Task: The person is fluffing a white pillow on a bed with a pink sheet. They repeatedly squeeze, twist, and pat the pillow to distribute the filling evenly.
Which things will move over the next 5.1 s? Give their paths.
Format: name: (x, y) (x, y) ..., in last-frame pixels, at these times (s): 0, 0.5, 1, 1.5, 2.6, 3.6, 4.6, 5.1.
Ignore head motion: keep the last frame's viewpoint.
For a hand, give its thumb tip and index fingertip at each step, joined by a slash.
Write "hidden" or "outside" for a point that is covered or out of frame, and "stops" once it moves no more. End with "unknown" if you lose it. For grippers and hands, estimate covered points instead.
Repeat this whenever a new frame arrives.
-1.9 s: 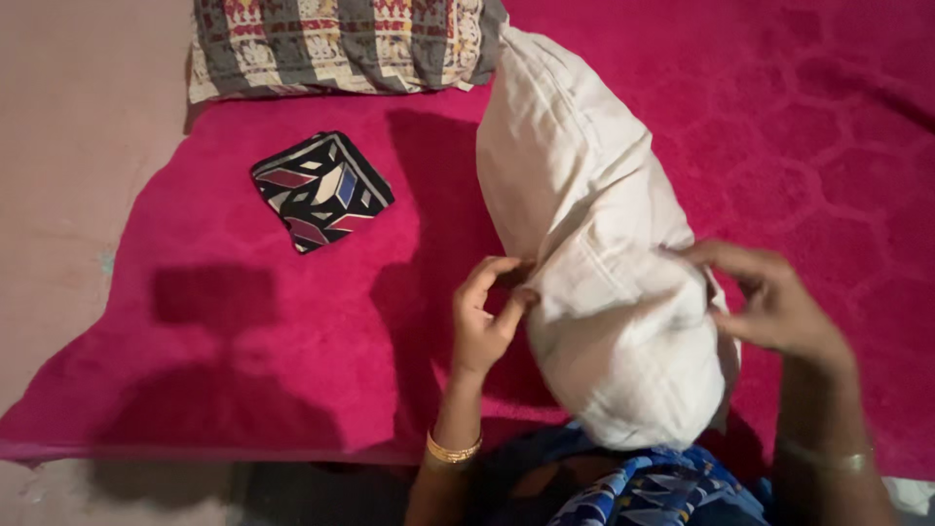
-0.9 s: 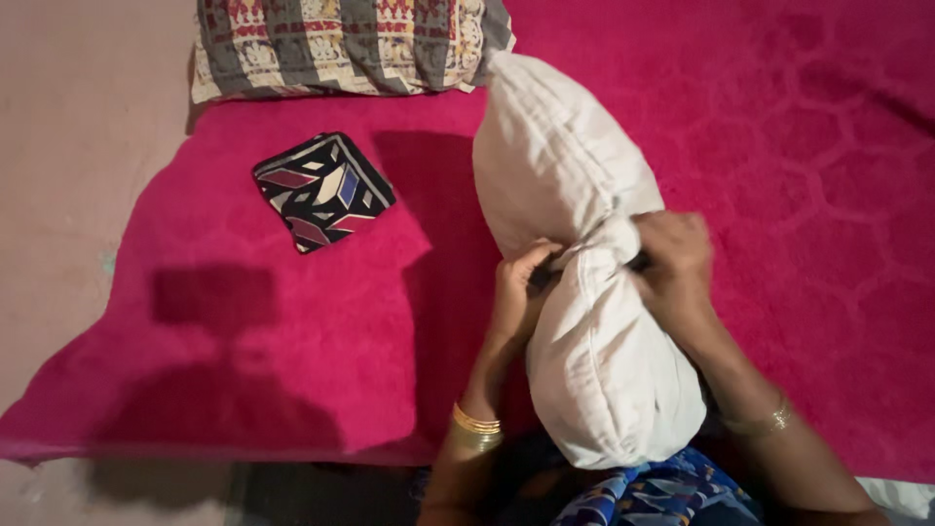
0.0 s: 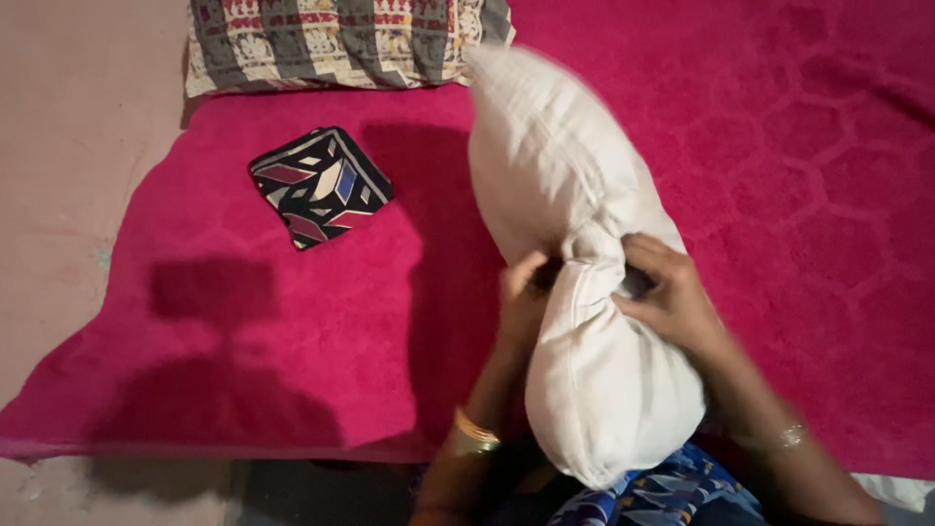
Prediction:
white pillow: (587, 263) (588, 261) (595, 249) (590, 251) (589, 246) (581, 162) stops
left hand: (561, 251)/(567, 260) (559, 276)/(554, 269) (550, 299)/(559, 276) (576, 275)/(567, 246) (522, 260)/(520, 235) (547, 146)/(527, 131) (583, 206)/(559, 154) (546, 229)/(542, 192)
right hand: (615, 300)/(625, 255) (616, 290)/(619, 240) (630, 236)/(651, 215) (597, 272)/(609, 241) (660, 224)/(671, 211) (616, 162)/(621, 140) (603, 228)/(600, 192) (683, 163)/(702, 145)

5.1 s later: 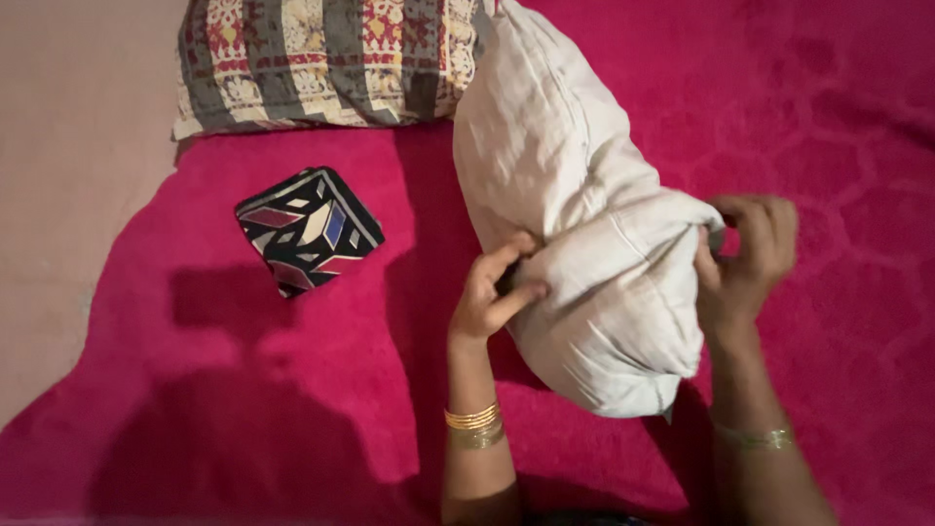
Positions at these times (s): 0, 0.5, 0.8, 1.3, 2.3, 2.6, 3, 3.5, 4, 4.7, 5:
left hand: (543, 291)/(538, 251) (551, 260)/(547, 253) (568, 252)/(568, 211) (571, 252)/(564, 210) (495, 230)/(485, 203) (542, 242)/(527, 208) (552, 253)/(537, 235) (553, 262)/(545, 224) (502, 231)/(481, 217) (536, 275)/(527, 255) (566, 293)/(557, 284)
right hand: (690, 223)/(710, 206) (657, 218)/(683, 194) (627, 230)/(631, 208) (625, 239)/(630, 230) (646, 246)/(645, 240) (632, 268)/(632, 248) (595, 300)/(602, 252) (596, 268)/(610, 244) (668, 258)/(657, 226) (631, 248)/(647, 212) (641, 230)/(650, 210)

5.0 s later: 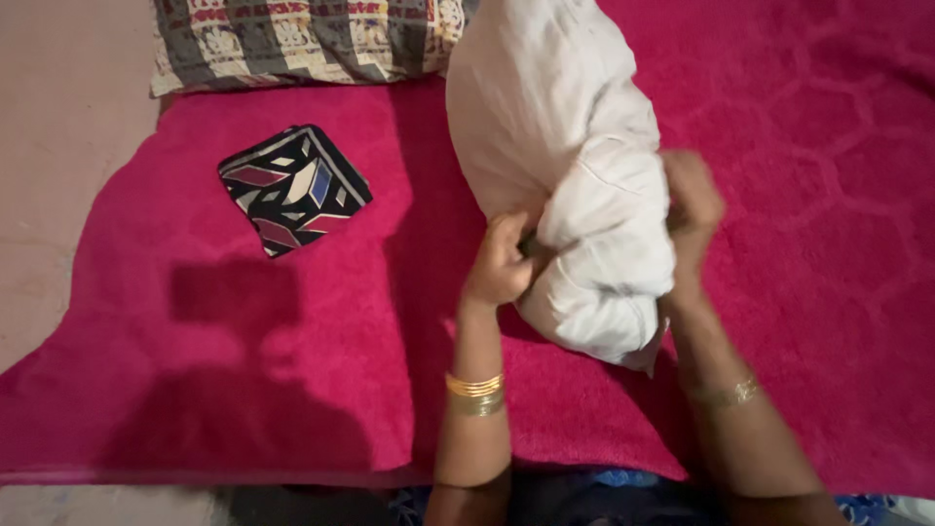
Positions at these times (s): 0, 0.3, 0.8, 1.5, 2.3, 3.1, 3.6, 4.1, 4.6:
white pillow: (562, 172) (569, 172) (578, 173) (538, 182) (561, 179) (610, 196) (553, 190) (565, 200) (565, 200)
left hand: (559, 254)/(550, 245) (557, 228)/(548, 198) (527, 235)/(524, 203) (462, 190)/(440, 171) (455, 185)/(445, 176) (529, 218)/(540, 208) (321, 207)/(341, 193) (606, 245)/(611, 196) (573, 133)/(572, 103)
right hand: (636, 186)/(645, 164) (645, 181)/(646, 161) (723, 147)/(732, 138) (638, 242)/(636, 249) (706, 139)/(703, 138) (581, 234)/(609, 208) (578, 213)/(592, 162) (593, 234)/(598, 188) (591, 105)/(602, 65)

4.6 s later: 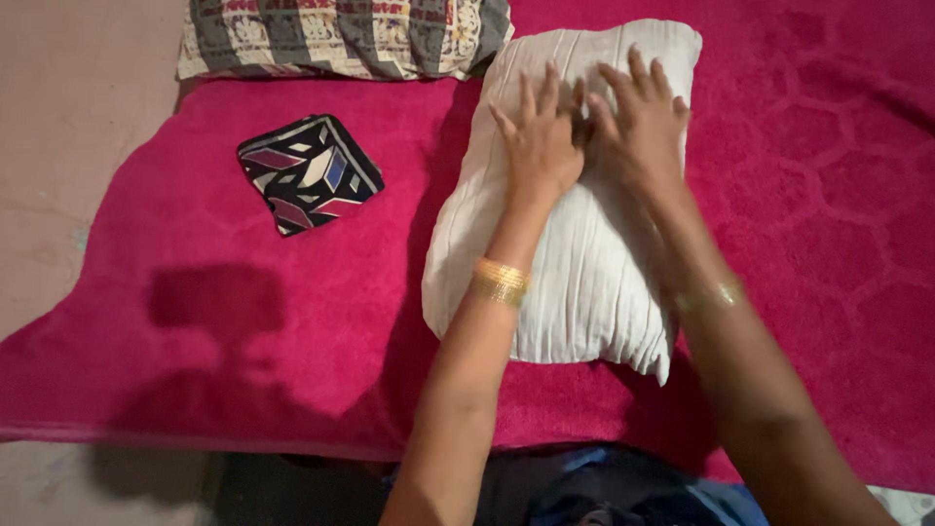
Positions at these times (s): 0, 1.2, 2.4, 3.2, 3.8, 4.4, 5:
white pillow: (561, 199) (598, 193) (635, 185) (606, 195) (619, 194) (622, 187) (615, 193)
left hand: (575, 132)/(575, 104) (515, 285)/(506, 277) (553, 248)/(557, 232) (544, 286)/(544, 253) (532, 271)/(532, 258) (519, 274)/(522, 251) (541, 266)/(542, 246)
right hand: (593, 105)/(605, 69) (729, 281)/(709, 253) (587, 259)/(581, 234) (584, 305)/(586, 263) (624, 259)/(630, 243) (615, 241)/(621, 206) (593, 263)/(597, 240)

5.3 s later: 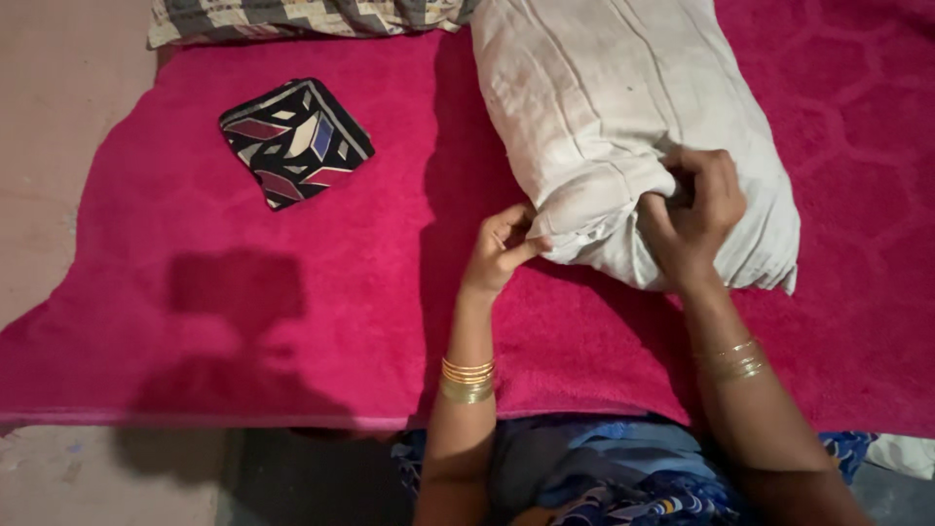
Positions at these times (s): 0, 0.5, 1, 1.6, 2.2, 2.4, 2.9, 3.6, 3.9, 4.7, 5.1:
white pillow: (631, 139) (618, 147) (621, 145) (622, 142) (615, 152) (622, 145) (627, 140) (615, 144) (635, 141) (618, 144) (624, 144)
left hand: (547, 238)/(543, 230) (547, 223)/(546, 204) (542, 229)/(523, 187) (536, 213)/(533, 190) (541, 220)/(539, 209) (538, 223)/(541, 210) (547, 239)/(554, 221) (553, 221)/(551, 200) (555, 232)/(563, 212) (559, 225)/(556, 196) (559, 226)/(560, 206)
right hand: (650, 186)/(661, 162) (568, 237)/(575, 197) (581, 228)/(588, 183) (604, 199)/(609, 169) (566, 246)/(567, 205) (584, 211)/(595, 183) (623, 185)/(639, 160) (579, 229)/(579, 204) (621, 181)/(629, 160) (592, 236)/(598, 203) (604, 234)/(605, 196)

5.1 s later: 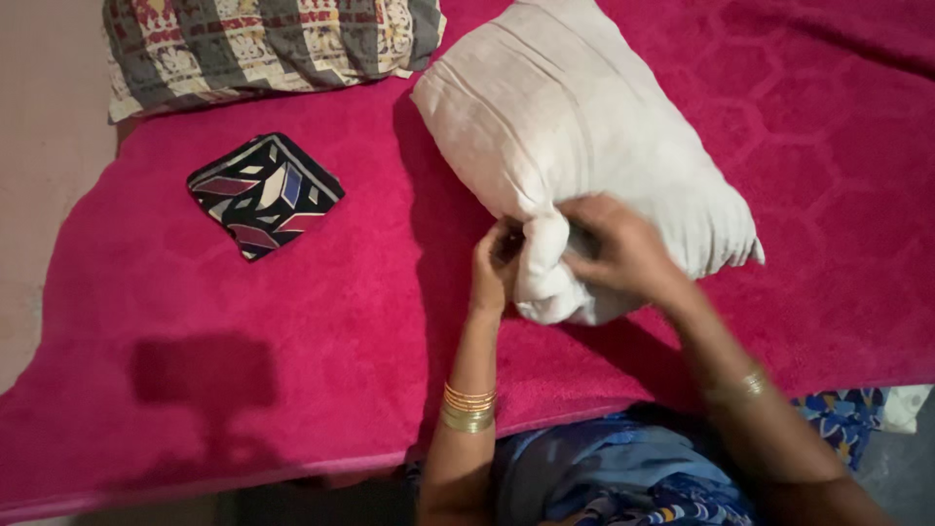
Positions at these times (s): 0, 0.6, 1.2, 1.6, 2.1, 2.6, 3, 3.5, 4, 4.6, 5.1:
white pillow: (579, 158) (585, 158) (590, 125) (576, 86) (569, 117) (573, 113) (581, 108) (571, 110) (568, 108) (574, 108) (577, 109)
left hand: (532, 240)/(530, 221) (525, 239)/(517, 217) (569, 232)/(563, 213) (532, 174)/(530, 152) (571, 214)/(568, 189) (547, 190)/(542, 174) (542, 198)/(552, 178) (559, 208)/(538, 226) (572, 198)/(571, 180) (566, 203)/(566, 175) (546, 188)/(543, 176)
right hand: (571, 242)/(567, 207) (593, 244)/(612, 231) (625, 188)/(621, 158) (610, 164)/(605, 145) (601, 229)/(601, 183) (638, 193)/(645, 156) (653, 150)/(666, 134) (614, 185)/(607, 160) (602, 180)/(609, 162) (599, 197)/(611, 172) (680, 150)/(680, 148)

